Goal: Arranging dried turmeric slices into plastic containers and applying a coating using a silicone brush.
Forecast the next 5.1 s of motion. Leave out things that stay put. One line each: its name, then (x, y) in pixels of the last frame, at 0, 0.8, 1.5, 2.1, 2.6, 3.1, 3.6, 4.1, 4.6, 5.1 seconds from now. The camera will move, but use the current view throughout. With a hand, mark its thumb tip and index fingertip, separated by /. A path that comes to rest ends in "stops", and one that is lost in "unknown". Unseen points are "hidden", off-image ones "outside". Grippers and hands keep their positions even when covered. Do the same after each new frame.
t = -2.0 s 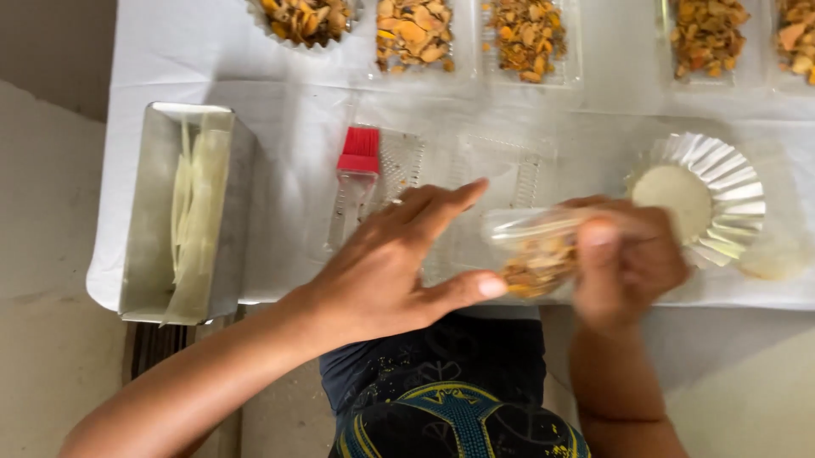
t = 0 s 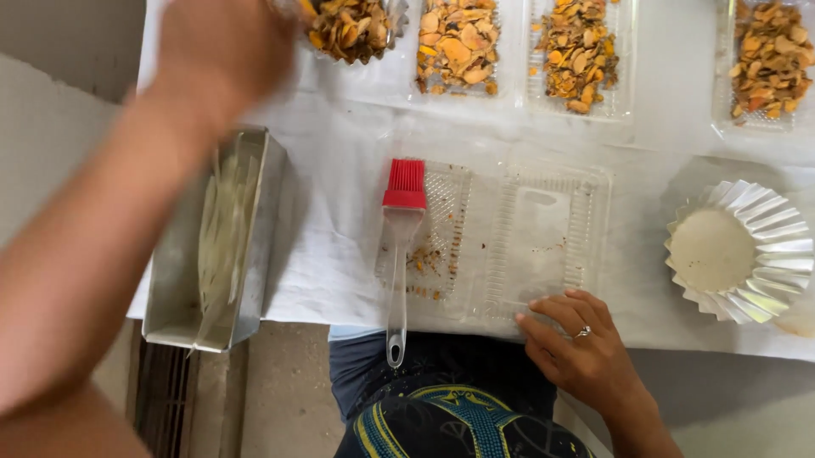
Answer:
red silicone brush with clear handle: (401, 242) (407, 242) (196, 215) outside (33, 226) (172, 275) (192, 251) (199, 174) (219, 193) (232, 207)
empty clear clamshell container with crumbs: (490, 244) (500, 248) (16, 93) (61, 147) (93, 180) (155, 233) (152, 225) stops
metal loaf pan holding plastic bags: (219, 242) (219, 242) (219, 242) (219, 242) (249, 215) (288, 212) (294, 208) stops
clear clamshell container of turmeric slices: (516, 53) (516, 53) (516, 53) (516, 53) (516, 53) (516, 53) (516, 53) (516, 53) (524, 61) (494, 205)
right hand: (529, 328)/(522, 321) (544, 334)/(532, 342) (212, 66)/(206, 63) (264, 253)/(243, 226) (300, 242)/(298, 235) (339, 230)/(334, 218) (452, 281)/(449, 257) (757, 240)/(737, 235) (548, 113)/(516, 92) (525, 284)/(487, 270)

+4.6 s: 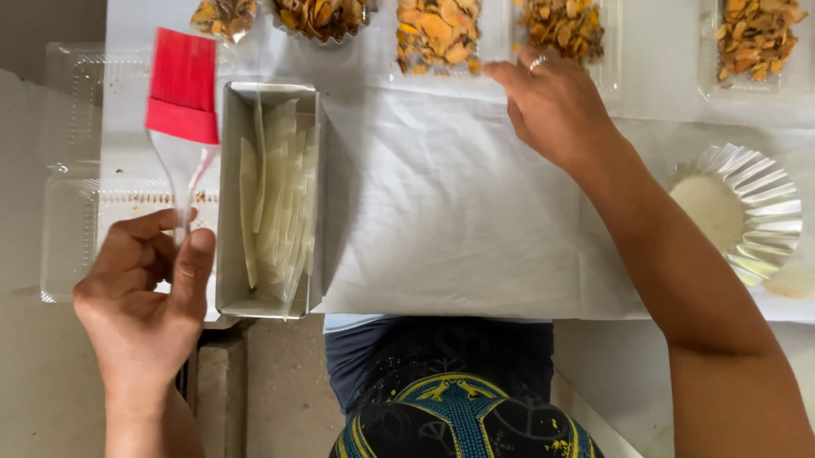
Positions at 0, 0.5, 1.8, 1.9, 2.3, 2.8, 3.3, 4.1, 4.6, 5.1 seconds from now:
red silicone brush with clear handle: (183, 191) (202, 200) (358, 226) (357, 227) (368, 222) (389, 251) (404, 266) (422, 255) (444, 268) (441, 265)
clear clamshell container of turmeric slices: (499, 36) (472, 191) (472, 214) stops
dried turmeric slice: hidden hidden hidden hidden hidden hidden hidden (511, 173) (514, 191) (577, 192)
left hand: (200, 235)/(179, 222) (209, 250)/(193, 230) (355, 294)/(346, 242) (350, 288)/(347, 243) (344, 285)/(357, 232) (382, 295)/(406, 264) (424, 302)/(405, 285) (435, 243)/(436, 230) (459, 261)/(467, 247) (460, 250)/(465, 238)
right hand: (526, 87)/(492, 68) (513, 264)/(473, 253) (596, 256)/(595, 229) (594, 255)/(593, 231) (611, 252)/(611, 231) (528, 209)/(519, 174) (567, 217)/(569, 195) (516, 177)/(517, 164) (522, 201)/(519, 168) (589, 204)/(595, 185)

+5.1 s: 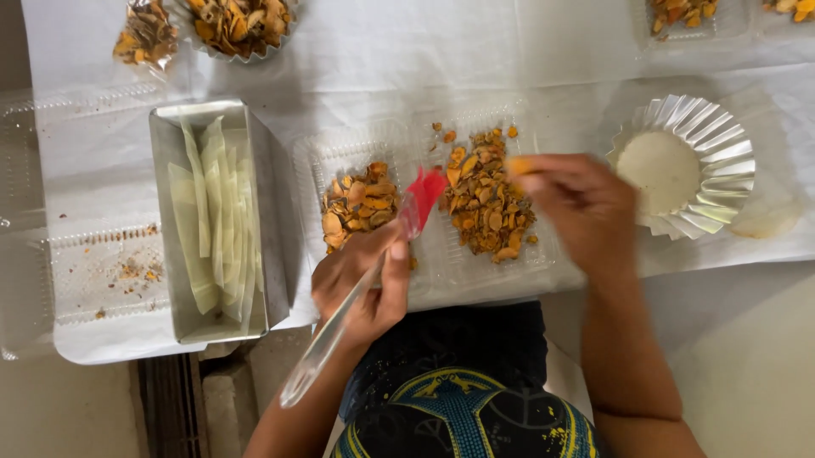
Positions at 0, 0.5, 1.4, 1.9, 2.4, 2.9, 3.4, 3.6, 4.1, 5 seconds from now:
red silicone brush with clear handle: (381, 261) (409, 267) (389, 257) (395, 272) (420, 293) (430, 291) (408, 290) (398, 285) (406, 287) (434, 279)
fluted metal tart mold: (683, 167) (688, 158) (617, 170) stops
dried turmeric slice: (518, 167) hidden hidden hidden hidden hidden (577, 191) stops
dried turmeric slice: hidden hidden hidden (485, 205) (496, 197) (504, 195) (617, 163) (593, 171) stops
left hand: (398, 242)/(402, 230) (419, 279)/(415, 253) (400, 265)/(396, 237) (410, 268)/(417, 245) (435, 284)/(444, 268) (448, 275)/(455, 264) (426, 280)/(426, 261) (417, 276)/(413, 252) (419, 274)/(428, 254) (439, 277)/(449, 259)
right hand: (531, 177)/(535, 157) (593, 188)/(610, 168) (497, 222)/(490, 200) (501, 201)/(496, 198) (511, 198)/(511, 196) (519, 194)/(522, 194) (638, 155)/(639, 158) (594, 165)/(608, 153) (512, 218)/(507, 206) (515, 192)/(511, 178)

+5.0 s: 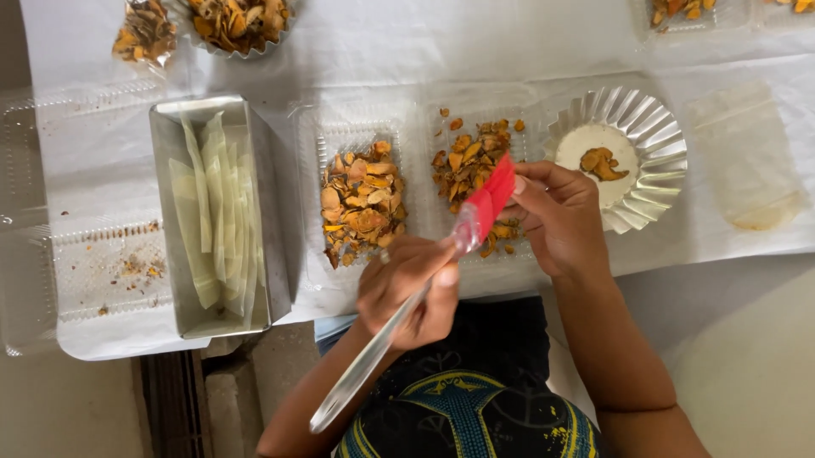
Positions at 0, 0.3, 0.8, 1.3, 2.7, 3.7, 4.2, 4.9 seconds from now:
red silicone brush with clear handle: (436, 270) (392, 278) (383, 271) (387, 271) (407, 263) (439, 285) (387, 280) (392, 277)
dried turmeric slice: (513, 186) (627, 144) hidden hidden hidden hidden hidden hidden
dried turmeric slice: hidden hidden hidden hidden hidden (501, 178) (597, 169) hidden
left hand: (441, 268)/(451, 249) (408, 267)/(408, 254) (400, 262)/(396, 243) (404, 252)/(408, 240) (425, 253)/(424, 234) (454, 275)/(463, 255) (404, 270)/(402, 259) (406, 260)/(410, 240)
right hand: (515, 184)/(510, 171) (619, 154)/(622, 139) (515, 140)/(506, 130) (496, 165)/(498, 156) (545, 193)/(536, 179) (516, 181)/(522, 159) (617, 172)/(617, 161) (487, 162)/(487, 165)

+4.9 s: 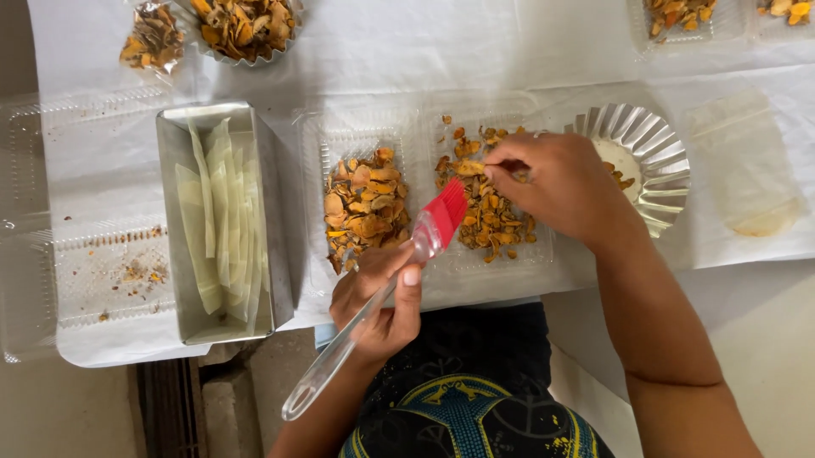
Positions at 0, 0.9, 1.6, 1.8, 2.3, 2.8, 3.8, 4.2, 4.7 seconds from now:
red silicone brush with clear handle: (395, 280) (403, 282) (392, 271) (436, 254) (421, 278) (449, 284) (403, 277) (439, 276) (423, 277)
dried turmeric slice: (470, 168) (618, 183) hidden hidden hidden hidden hidden hidden hidden
dried turmeric slice: hidden hidden (473, 167) (485, 173) (515, 188) (512, 186) hidden hidden hidden
left hand: (409, 264)/(414, 243) (418, 269)/(419, 258) (405, 264)/(410, 244) (435, 255)/(441, 238) (434, 270)/(442, 249) (457, 267)/(461, 259) (415, 260)/(419, 243) (442, 272)/(448, 257) (434, 267)/(440, 258)
right hand: (489, 168)/(489, 170) (630, 182)/(632, 180) (485, 169)/(473, 172) (514, 173)/(496, 169) (523, 196)/(524, 173) (531, 192)/(541, 167) (475, 193)/(475, 185) (508, 180)/(508, 171) (564, 179)/(566, 177)

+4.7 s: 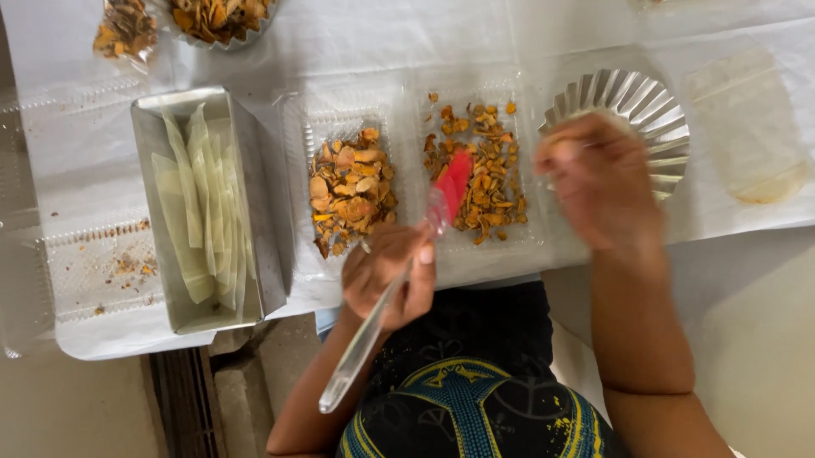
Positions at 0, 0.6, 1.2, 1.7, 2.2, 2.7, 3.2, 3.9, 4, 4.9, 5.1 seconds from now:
red silicone brush with clear handle: (410, 260) (369, 257) (395, 257) (429, 257) (388, 256) (400, 257) (435, 258) (388, 248) (385, 248) (385, 251) (381, 257)
dried turmeric slice: hidden hidden (469, 176) (487, 176) hidden hidden hidden hidden hidden hidden hidden
dried turmeric slice: hidden hidden hidden hidden hidden hidden (496, 169) (511, 170) (588, 145) hidden hidden
left hand: (421, 249)/(426, 240) (380, 246)/(375, 228) (410, 247)/(413, 229) (436, 252)/(441, 236) (401, 245)/(397, 230) (411, 245)/(419, 226) (447, 255)/(444, 240) (416, 223)/(410, 217) (410, 227)/(400, 217) (409, 231)/(394, 218) (404, 235)/(388, 223)
right hand: (551, 153)/(553, 152) (459, 186)/(443, 177) (479, 176)/(474, 166) (489, 163)/(487, 156) (558, 147)/(556, 130) (477, 172)/(468, 162) (497, 179)/(495, 162) (543, 171)/(545, 161) (601, 145)/(603, 142) (510, 176)/(506, 167) (473, 177)/(473, 171)

